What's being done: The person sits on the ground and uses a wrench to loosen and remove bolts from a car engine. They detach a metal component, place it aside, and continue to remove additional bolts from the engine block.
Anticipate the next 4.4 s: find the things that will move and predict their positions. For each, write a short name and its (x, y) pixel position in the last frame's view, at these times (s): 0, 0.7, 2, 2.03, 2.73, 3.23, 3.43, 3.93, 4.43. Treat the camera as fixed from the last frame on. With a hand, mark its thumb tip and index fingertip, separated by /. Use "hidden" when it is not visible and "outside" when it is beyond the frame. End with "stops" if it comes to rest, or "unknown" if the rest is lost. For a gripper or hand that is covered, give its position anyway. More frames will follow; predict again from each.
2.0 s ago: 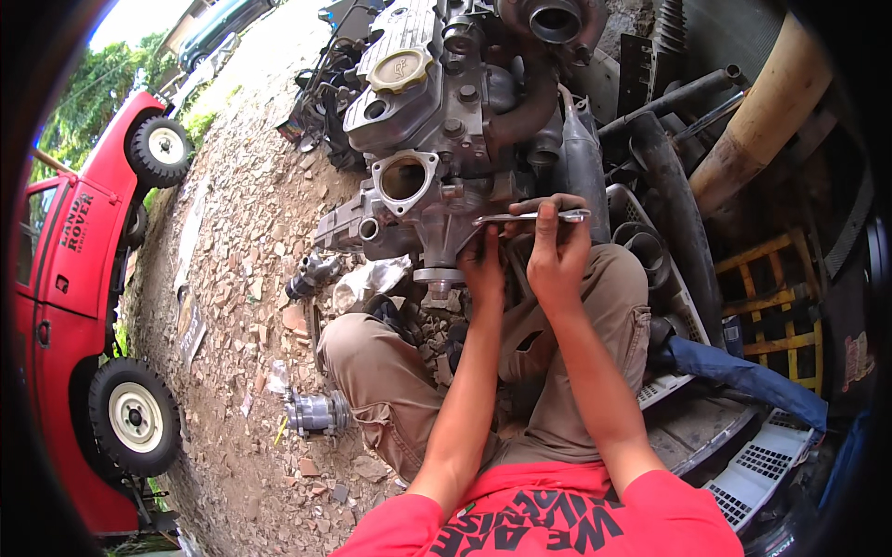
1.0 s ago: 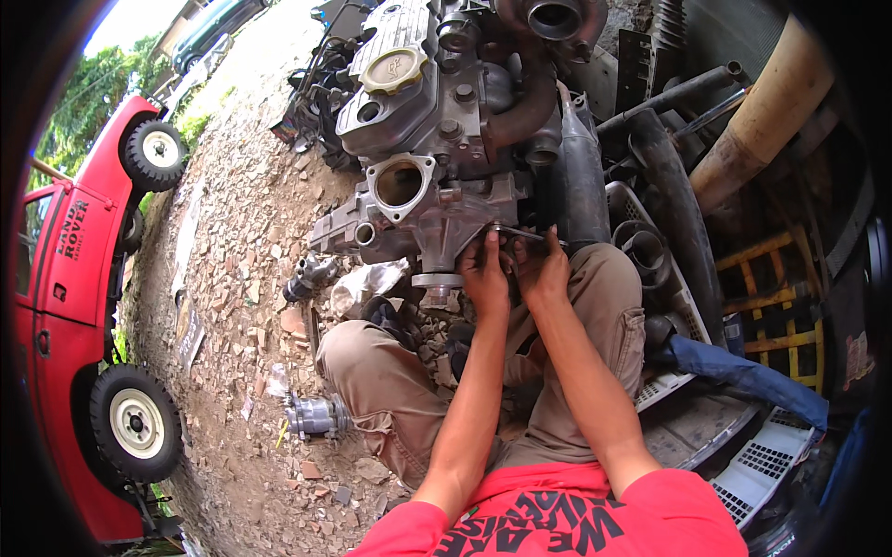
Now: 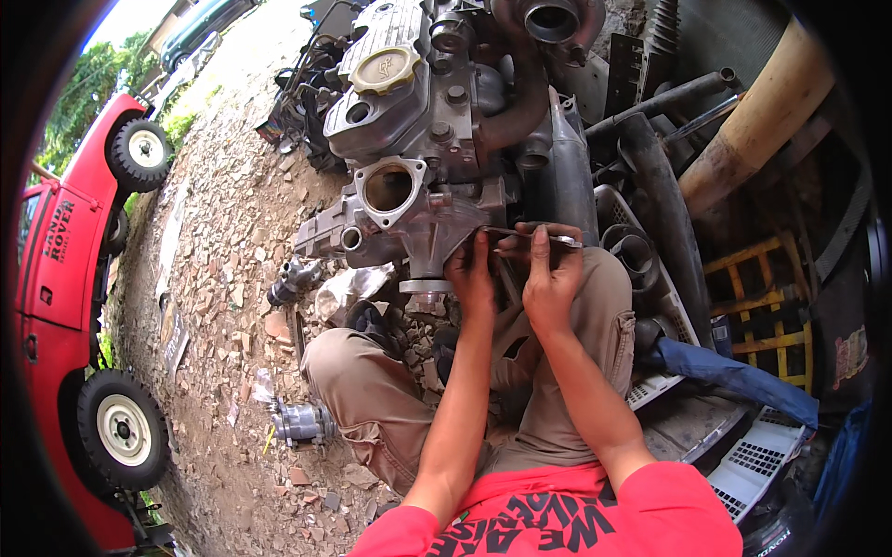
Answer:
silver combination wrench: (532, 235) (528, 236) (514, 241) (512, 241) (522, 240) (524, 255) (532, 234) (515, 235) (524, 236)
right hand: (541, 235)/(541, 231) (562, 225)/(547, 227) (535, 239)/(521, 237) (539, 238)/(526, 236) (553, 230)/(539, 232) (528, 244)/(537, 244) (560, 223)/(550, 227) (503, 233)/(517, 228) (551, 221)/(541, 228)

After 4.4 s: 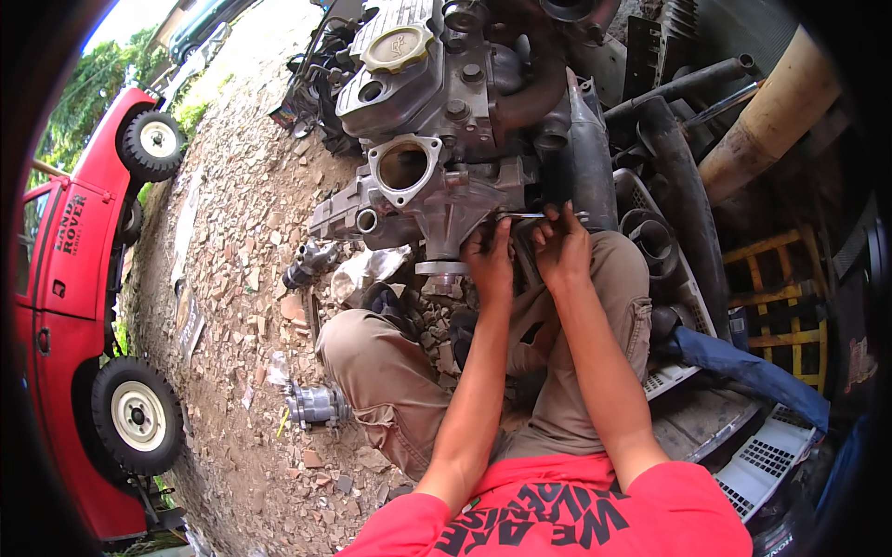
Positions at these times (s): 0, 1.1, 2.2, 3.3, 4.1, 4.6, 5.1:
silver combination wrench: (542, 216) (526, 223) (542, 219) (520, 192) (542, 210) (540, 211) (525, 223)
left hand: (503, 218)/(504, 226) (492, 212)/(486, 217) (444, 232)/(413, 241) (396, 241)/(374, 239) (392, 240)/(361, 196) (391, 234)/(371, 199) (403, 212)/(397, 180)
right hand: (569, 201)/(559, 208) (546, 222)/(533, 217) (562, 212)/(547, 213) (506, 202)/(516, 199) (564, 202)/(551, 204) (559, 207)/(549, 206) (542, 226)/(531, 221)

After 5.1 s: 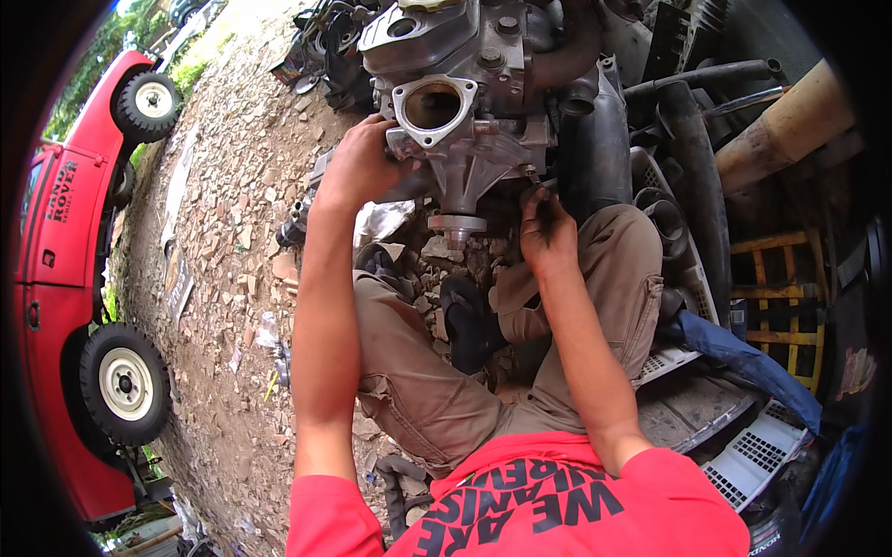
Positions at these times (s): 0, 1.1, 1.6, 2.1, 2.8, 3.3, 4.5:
silver combination wrench: (538, 189) (568, 177) (563, 190) (550, 192) (534, 187) (536, 194) (544, 185)
right hand: (556, 194)/(545, 188) (573, 173)/(567, 170) (587, 186)/(575, 184) (570, 194)/(561, 190) (553, 191)/(545, 183) (522, 184)/(523, 180) (561, 186)/(553, 182)

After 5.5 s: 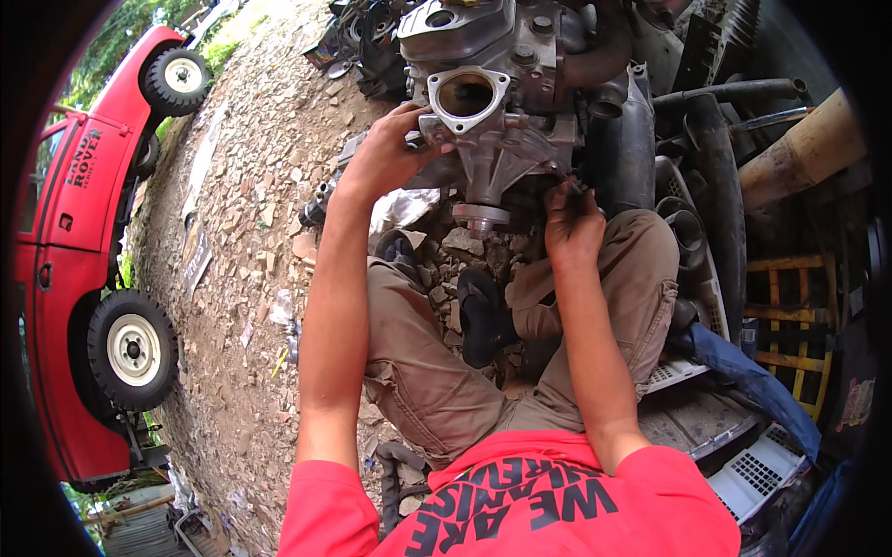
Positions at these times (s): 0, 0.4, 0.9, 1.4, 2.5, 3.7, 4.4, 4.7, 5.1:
silver combination wrench: (573, 185) (592, 172) (581, 184) (582, 186) (588, 191) (563, 183) stops
left hand: (448, 148)/(447, 116) (450, 151)/(437, 102) (446, 152)/(428, 103) (444, 164)/(444, 126) (440, 162)/(443, 127) (447, 161)/(448, 123) (439, 181)/(422, 125) (426, 183)/(420, 133) (426, 177)/(411, 131)
right hand: (589, 190)/(580, 182) (597, 169)/(593, 165) (607, 188)/(595, 182) (599, 189)/(591, 184) (594, 181)/(585, 177) (575, 190)/(568, 183) (578, 191)/(570, 183) stops

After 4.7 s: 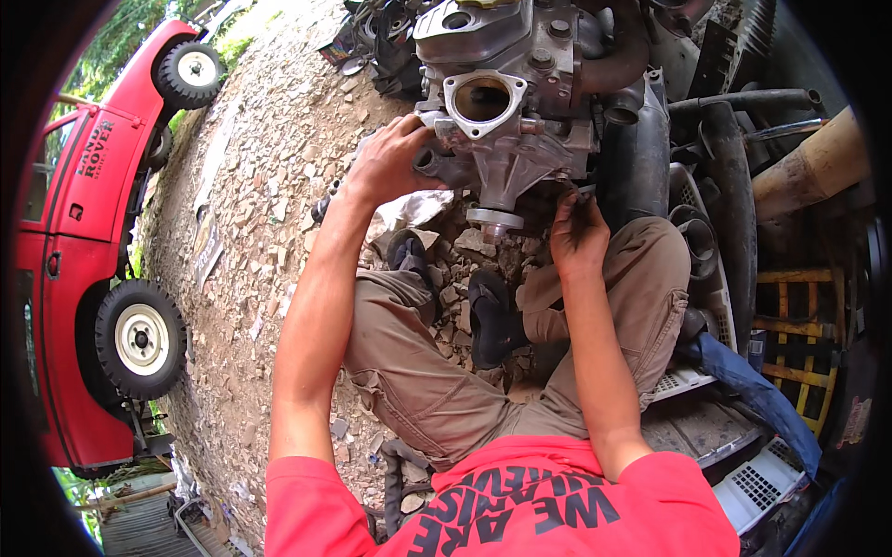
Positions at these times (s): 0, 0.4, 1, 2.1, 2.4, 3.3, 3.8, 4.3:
silver combination wrench: (578, 191) (581, 192) (581, 193) (617, 190) (605, 190) (591, 215) (574, 212) (574, 213)
left hand: (441, 184)/(436, 133) (441, 178)/(426, 131) (444, 166)/(456, 208) (526, 196)/(511, 198) (524, 196)/(513, 199) stops
right hand: (593, 197)/(585, 191) (597, 198)/(588, 192) (600, 199)/(591, 193) (610, 181)/(605, 178) (592, 182)/(588, 178) (604, 179)/(588, 192) (574, 173)/(570, 197) (576, 173)/(573, 202)

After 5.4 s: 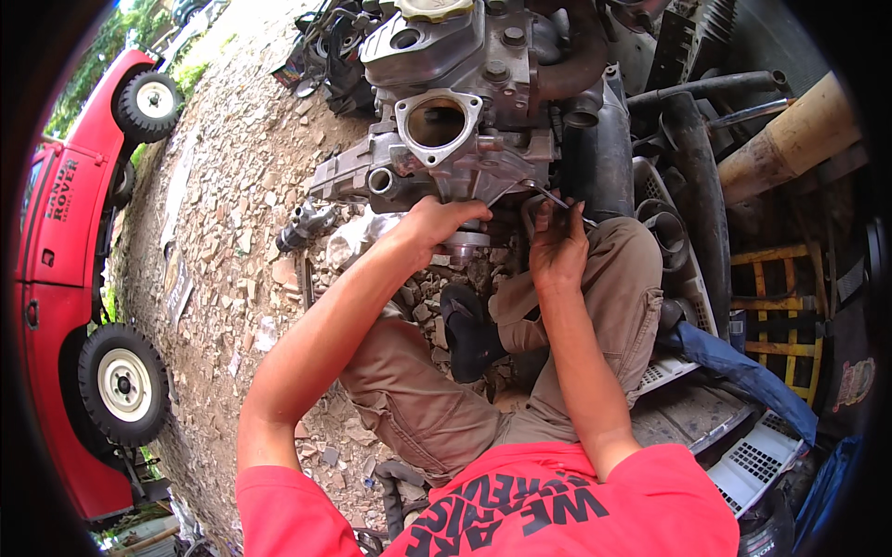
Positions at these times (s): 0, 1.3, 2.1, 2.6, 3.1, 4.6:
right hand: (587, 204)/(571, 198) (542, 187)/(531, 195) (562, 202)/(554, 198) (577, 200)/(565, 197) (555, 189)/(548, 194) (542, 187)/(538, 187)

